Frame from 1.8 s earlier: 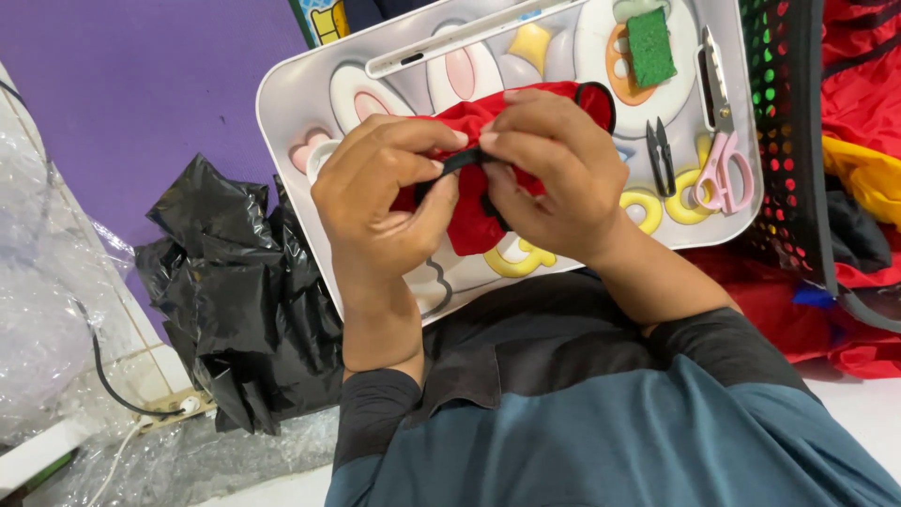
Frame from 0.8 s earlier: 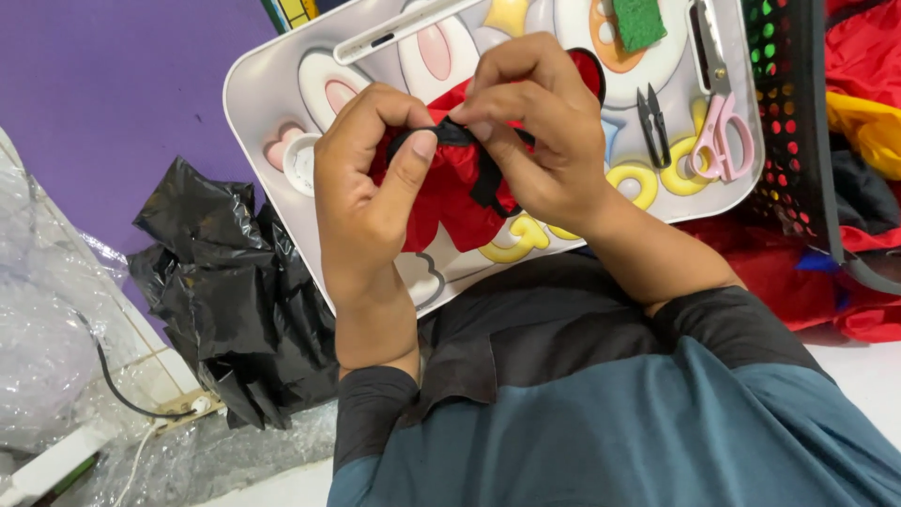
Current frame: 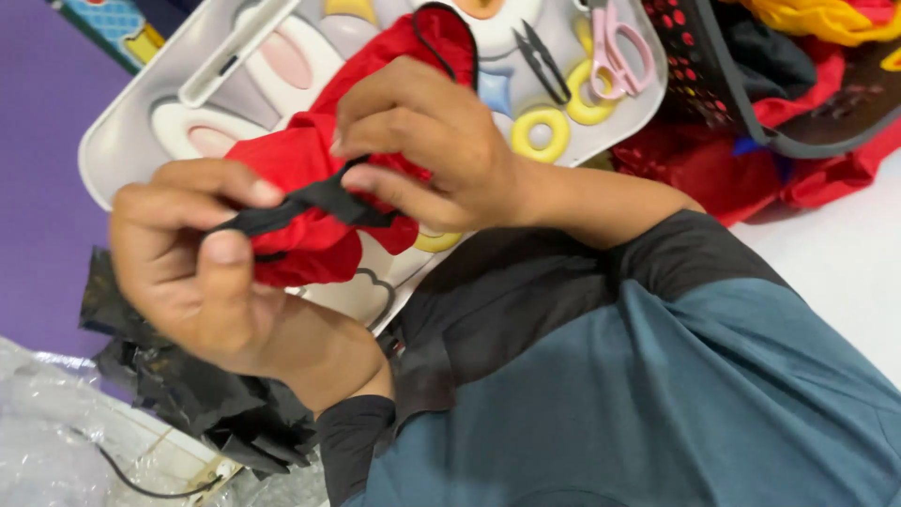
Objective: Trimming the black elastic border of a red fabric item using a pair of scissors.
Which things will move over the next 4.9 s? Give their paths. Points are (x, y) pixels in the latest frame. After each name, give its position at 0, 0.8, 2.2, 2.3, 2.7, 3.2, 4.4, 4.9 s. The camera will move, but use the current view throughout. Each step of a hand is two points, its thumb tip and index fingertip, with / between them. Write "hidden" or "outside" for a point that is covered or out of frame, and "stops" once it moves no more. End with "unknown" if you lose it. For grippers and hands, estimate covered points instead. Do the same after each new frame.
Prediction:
red fabric item with black elastic border: (331, 162) (277, 205) (281, 210) (284, 213) (286, 209) (294, 204) (308, 191) (317, 190)
pink-handled scissors: (605, 17) outside (449, 138) (448, 137) (452, 129) (468, 114) (454, 116) (441, 128)
left hand: (233, 234)/(223, 221) (204, 237)/(171, 222) (262, 203)/(229, 204) (264, 200)/(231, 205) (270, 198)/(245, 199) (279, 200)/(251, 207) (275, 191)/(247, 197) (284, 193)/(252, 199)
right hand: (347, 174)/(343, 150) (614, 71)/(641, 49) (487, 203)/(507, 139) (487, 200)/(510, 143) (487, 168)/(510, 125) (493, 155)/(520, 114) (496, 105)/(528, 109) (469, 158)/(508, 124)

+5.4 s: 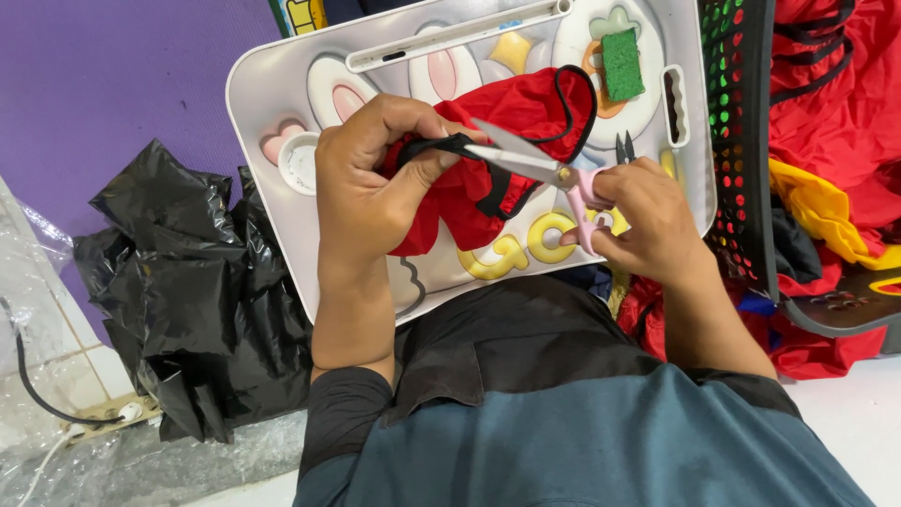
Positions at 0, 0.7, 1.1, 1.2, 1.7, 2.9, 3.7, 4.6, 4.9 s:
red fabric item with black elastic border: (483, 162) (488, 153) (493, 162) (498, 156) (507, 149) (433, 159) (398, 190) (443, 161) (440, 158)
pink-handled scissors: (563, 176) (555, 183) (558, 185) (611, 157) (685, 149) stops
left hand: (455, 142)/(445, 141) (444, 154)/(440, 150) (445, 157)/(449, 150) (438, 145)/(437, 145) (449, 160)/(458, 144) (342, 136)/(349, 176) (330, 209)/(349, 218) (411, 145)/(414, 151) (445, 154)/(436, 146)
right hand: (557, 240)/(598, 200) (559, 237)/(584, 211) (566, 233)/(595, 213) (594, 215)/(616, 193) (689, 192)/(708, 199) (517, 103)/(535, 126) (453, 144)/(443, 143) (477, 112)/(470, 114) (456, 130)/(459, 131)

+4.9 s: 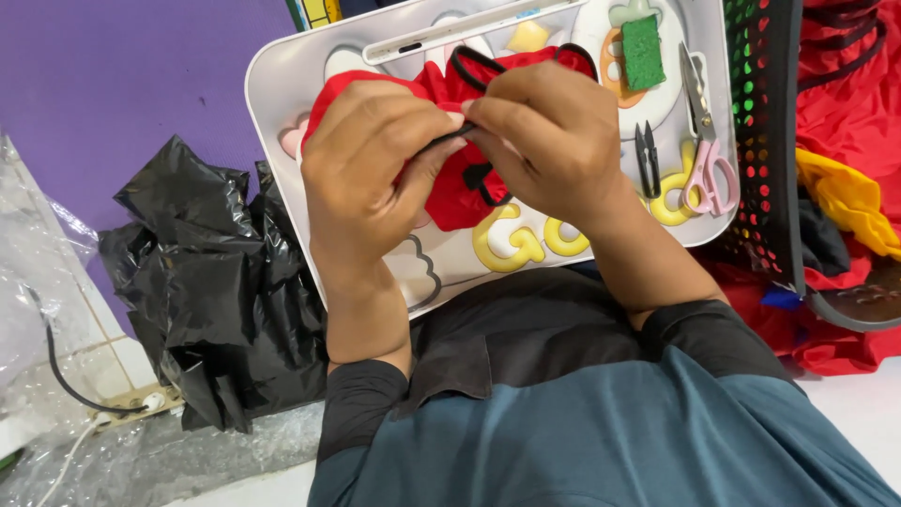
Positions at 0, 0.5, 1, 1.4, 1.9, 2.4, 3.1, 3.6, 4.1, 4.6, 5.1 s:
red fabric item with black elastic border: (458, 134) (439, 104) (441, 112) (464, 108) (465, 122) (458, 142) (460, 160) (493, 142) (487, 150) (492, 175) (488, 189)
left hand: (463, 127)/(454, 120) (323, 126)/(358, 118) (348, 152)/(378, 134) (496, 197)/(427, 62) (359, 124)/(353, 113) (350, 113)/(356, 145) (478, 177)/(466, 173) (438, 141)/(434, 164) (434, 163)/(457, 171) (468, 194)/(472, 207) (418, 198)/(413, 215)
right hand: (474, 105)/(476, 106) (567, 55)/(552, 62) (538, 80)/(554, 75) (534, 89)/(546, 85) (561, 49)/(560, 53) (480, 105)/(478, 104) (489, 146)/(493, 146) (598, 131)/(605, 142) (581, 141)/(584, 151) (555, 177)/(559, 171) (577, 151)/(582, 155)

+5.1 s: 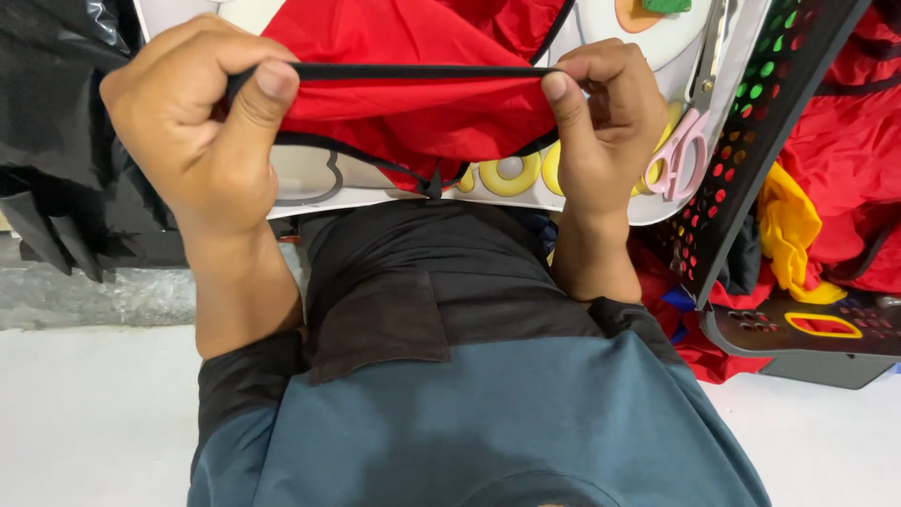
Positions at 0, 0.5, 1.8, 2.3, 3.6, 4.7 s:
red fabric item with black elastic border: (415, 82) (428, 77) (429, 82) (434, 75) (436, 67) (416, 78)
left hand: (287, 56)/(295, 83) (383, 91)/(402, 126) (323, 80)/(342, 137) (370, 96)/(351, 128) (359, 81)/(386, 119) (301, 43)/(308, 91)
right hand: (554, 72)/(560, 80) (513, 92)/(532, 80) (506, 105)/(537, 103) (590, 71)/(585, 91) (522, 96)/(514, 105) (592, 62)/(587, 67)

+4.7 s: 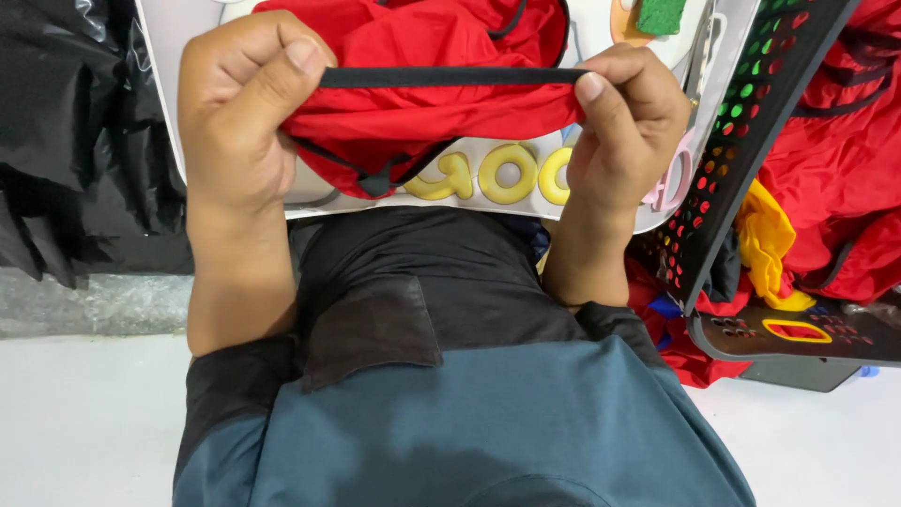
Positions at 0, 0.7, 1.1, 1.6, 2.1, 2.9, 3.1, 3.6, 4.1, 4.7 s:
red fabric item with black elastic border: (422, 85) (429, 77) (420, 73) (423, 71) (414, 61) (421, 52) (421, 51) (414, 51) (401, 52) (400, 52)
left hand: (312, 45)/(315, 93) (380, 70)/(383, 68) (344, 61)/(351, 90) (331, 76)/(358, 111) (307, 72)/(327, 107) (402, 90)/(411, 119) (352, 56)/(373, 92) (334, 63)/(351, 106) (293, 63)/(325, 107) (316, 71)/(337, 103)
right hand: (590, 76)/(583, 80) (551, 72)/(556, 74) (493, 108)/(554, 87) (575, 84)/(569, 103) (601, 105)/(603, 128) (457, 105)/(469, 111) (552, 76)/(539, 88) (591, 81)/(585, 97) (592, 85)/(585, 106) (572, 92)/(561, 108)

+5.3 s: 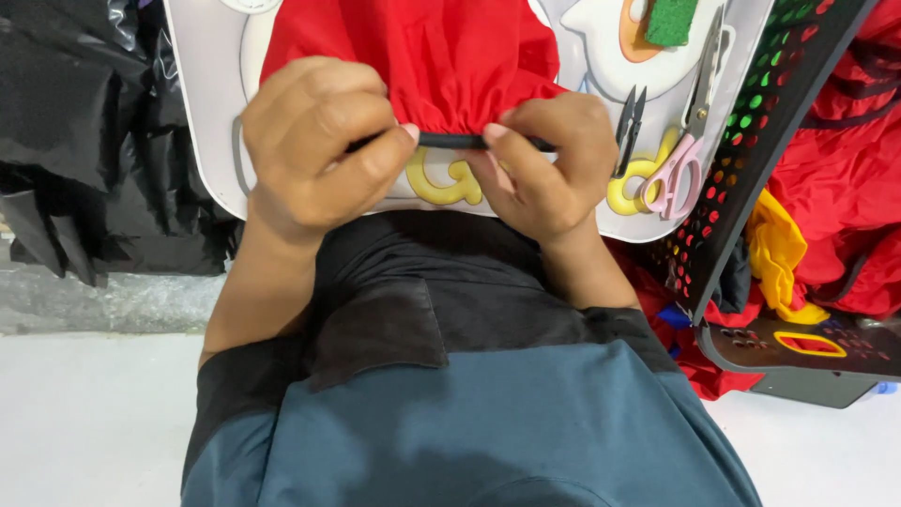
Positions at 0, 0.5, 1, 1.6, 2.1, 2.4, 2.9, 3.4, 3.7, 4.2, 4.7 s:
red fabric item with black elastic border: (415, 68) (435, 62) (449, 59) (447, 67) (434, 69) (426, 66) (432, 74) (429, 81) (426, 79) (429, 77) (433, 86)
left hand: (398, 101)/(412, 129) (375, 78)/(390, 129) (389, 85)/(382, 120) (350, 79)/(365, 115) (317, 71)/(347, 110) (323, 61)/(369, 89) (361, 74)/(354, 118) (334, 58)/(321, 114) (373, 102)/(385, 96) (426, 147)/(420, 137) (383, 131)/(402, 136)
right hand: (467, 153)/(494, 131) (574, 106)/(566, 120) (586, 109)/(577, 122) (608, 107)/(607, 127) (605, 105)/(605, 125) (585, 116)/(600, 101) (610, 86)/(594, 94) (599, 83)/(582, 94) (551, 91)/(544, 87) (504, 107)/(510, 106) (538, 104)/(541, 107)

